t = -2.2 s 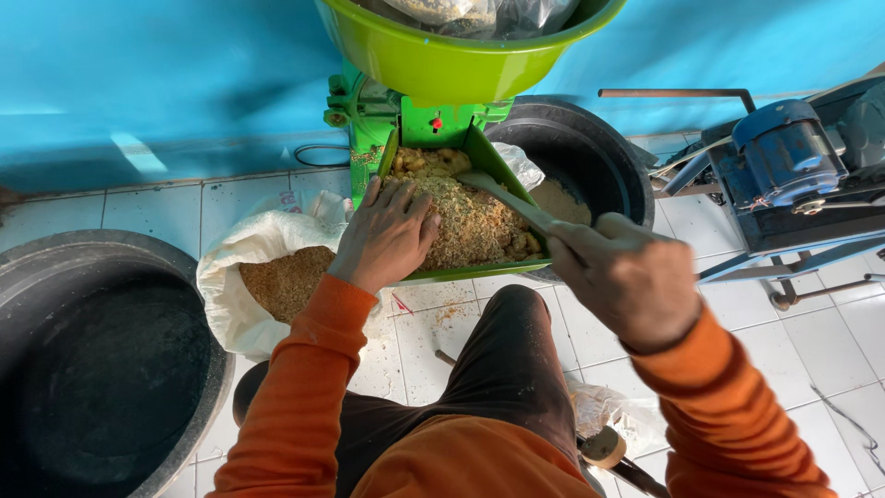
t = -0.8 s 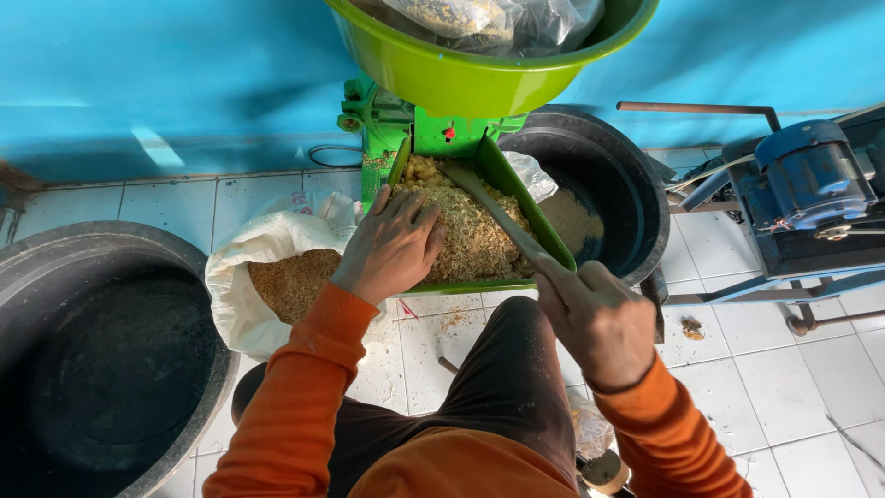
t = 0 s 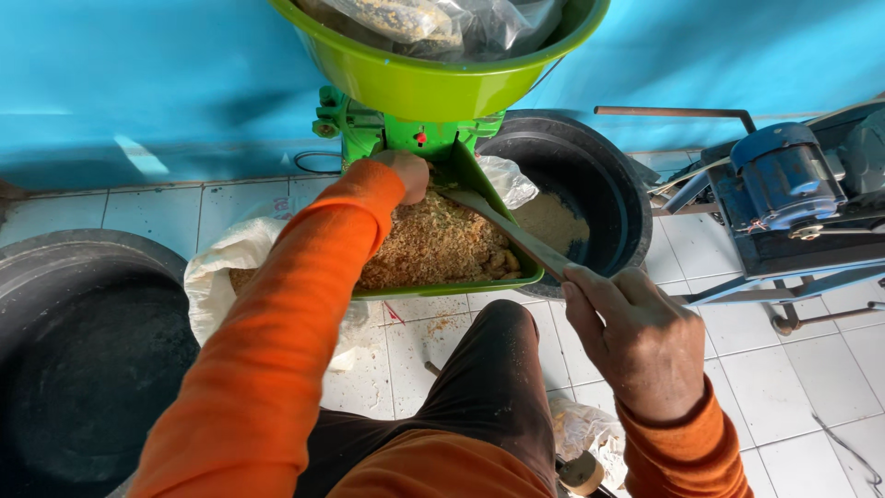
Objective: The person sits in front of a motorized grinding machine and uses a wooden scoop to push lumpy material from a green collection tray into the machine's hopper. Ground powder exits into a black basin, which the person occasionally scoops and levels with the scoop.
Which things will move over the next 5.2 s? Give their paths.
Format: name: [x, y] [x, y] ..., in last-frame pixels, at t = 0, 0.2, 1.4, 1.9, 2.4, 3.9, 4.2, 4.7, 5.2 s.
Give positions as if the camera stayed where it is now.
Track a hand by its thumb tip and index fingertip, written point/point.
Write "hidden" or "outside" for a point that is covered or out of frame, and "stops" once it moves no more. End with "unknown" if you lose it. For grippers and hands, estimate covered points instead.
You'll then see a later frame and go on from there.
wooden scoop: [514, 232] [498, 224] [504, 229] [489, 222] [480, 216] [467, 205] [494, 214] [463, 204] [491, 212]
left hand: [410, 188]/[411, 182] [401, 183]/[414, 185] [403, 198]/[393, 204] [385, 189]/[396, 176] [413, 251]/[401, 217] [394, 187]/[396, 189] [397, 177]/[406, 174] [392, 177]/[393, 177] [398, 167]/[402, 173]
right hand: [565, 284]/[574, 266] [546, 279]/[554, 264] [560, 297]/[569, 280] [519, 268]/[526, 250] [515, 262]/[523, 248] [505, 257]/[510, 235] [538, 271]/[543, 250] [497, 252]/[502, 232] [520, 257]/[526, 239]

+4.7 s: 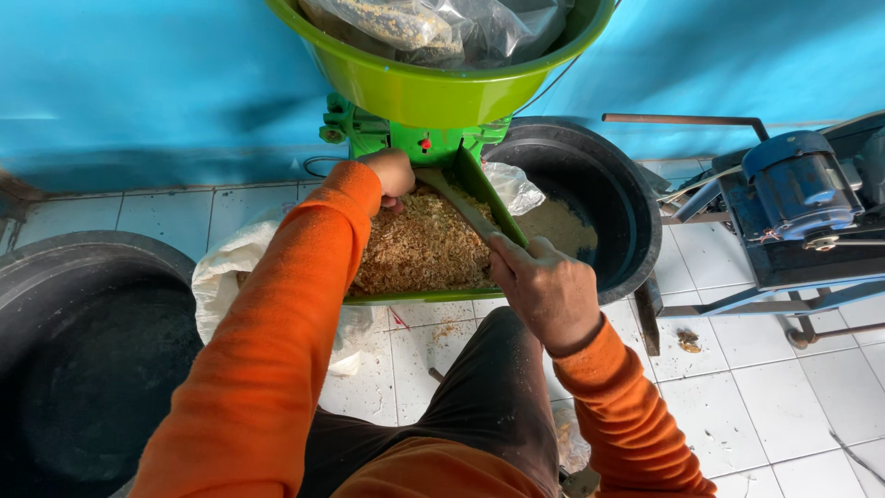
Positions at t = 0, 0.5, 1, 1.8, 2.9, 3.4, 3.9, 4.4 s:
wooden scoop: [466, 210] [494, 219] [491, 211] [490, 218] [454, 197] [450, 218] [465, 212] [502, 221]
left hand: [398, 183]/[400, 183] [404, 173]/[408, 178] [402, 218]/[396, 194] [428, 253]/[407, 222] stops
right hand: [499, 258]/[505, 239] [523, 265]/[529, 246] [556, 274]/[559, 262] [521, 250]/[548, 248] [492, 218]/[507, 217] [483, 250]/[496, 243] [503, 253]/[511, 242] [531, 248]/[543, 237]

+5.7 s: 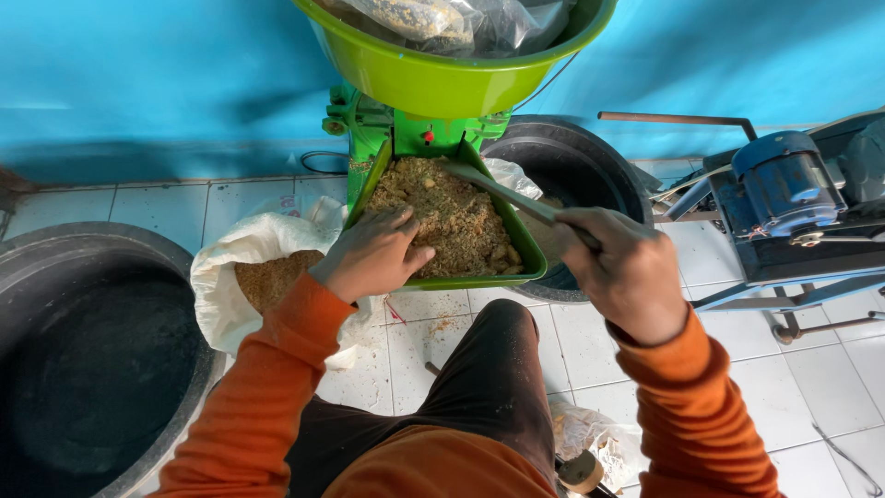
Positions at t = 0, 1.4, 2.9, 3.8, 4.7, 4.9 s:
wooden scoop: [514, 198] [479, 187] [512, 190] [476, 206] [455, 201] [459, 207]
left hand: [429, 246]/[412, 220] [423, 249]/[412, 223] [411, 183]/[405, 188] [406, 218]/[401, 205] [423, 248]/[406, 223] [423, 248]/[408, 221]
right hand: [559, 230]/[564, 216] [502, 214]/[507, 205] [556, 234]/[564, 219] [511, 247]/[518, 235] [484, 247]/[491, 232] [483, 248]/[489, 232]

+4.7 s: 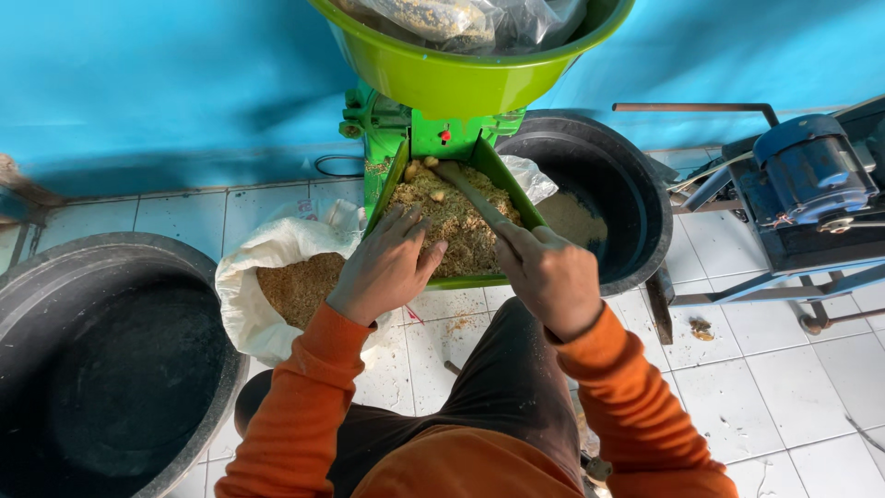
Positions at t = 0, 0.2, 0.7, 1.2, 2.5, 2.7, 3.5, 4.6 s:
wooden scoop: [476, 199] [480, 205] [522, 203] [505, 205] [476, 198] stops
right hand: [505, 244]/[512, 229] [505, 245]/[510, 229] [570, 234]/[578, 229] [541, 234]/[546, 227] [504, 238]/[509, 223] [501, 237]/[507, 222] [508, 241]/[515, 225] [504, 230]/[509, 214]

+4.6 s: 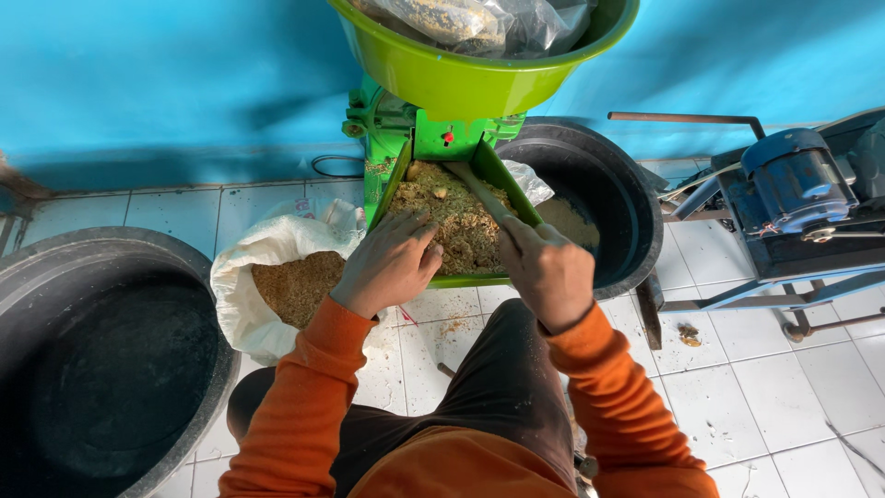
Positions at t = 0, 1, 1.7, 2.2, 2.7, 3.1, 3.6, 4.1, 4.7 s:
wooden scoop: [481, 194] [476, 193] [481, 195] [551, 194] [524, 191] [508, 205] [526, 201] [506, 193] [471, 204]
left hand: [438, 249]/[433, 225] [433, 249]/[430, 228] [429, 250]/[427, 229] [431, 250]/[427, 226] [432, 251]/[430, 228] [431, 250]/[428, 227] [427, 189]/[429, 178] [393, 209]/[394, 219] [409, 233]/[407, 213]
right hand: [505, 230]/[510, 214] [502, 232]/[506, 217] [502, 230]/[505, 214] [604, 201]/[603, 198] [565, 212]/[561, 206] [532, 233]/[536, 221] [576, 231]/[573, 220] [556, 217]/[552, 205] [504, 252]/[509, 240]

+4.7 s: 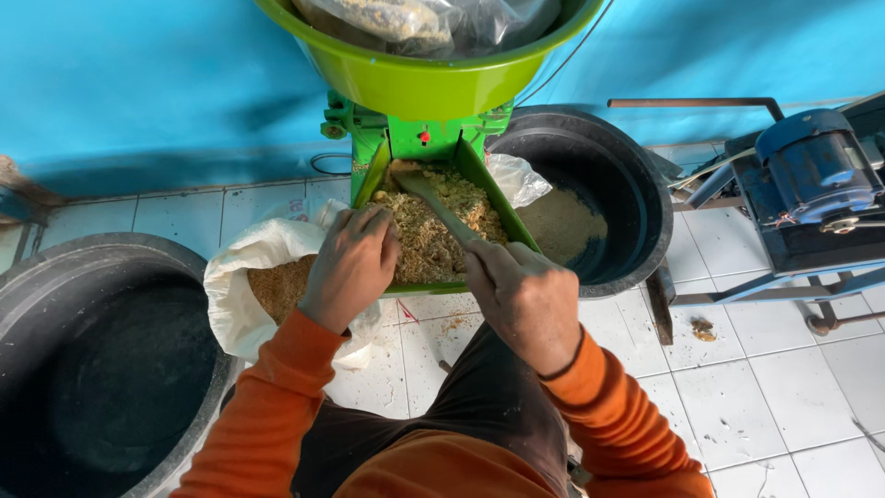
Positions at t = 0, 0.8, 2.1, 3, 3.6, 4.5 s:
wooden scoop: [441, 210] [436, 211] [453, 199] [481, 203] [461, 194] [448, 198]
left hand: [390, 238]/[388, 217] [405, 236]/[398, 221] [409, 239]/[403, 229] stops
right hand: [476, 260]/[482, 247] [460, 246]/[468, 241] [472, 231]/[478, 221] [519, 230]/[524, 225] [479, 230]/[486, 220] [477, 232]/[484, 220]

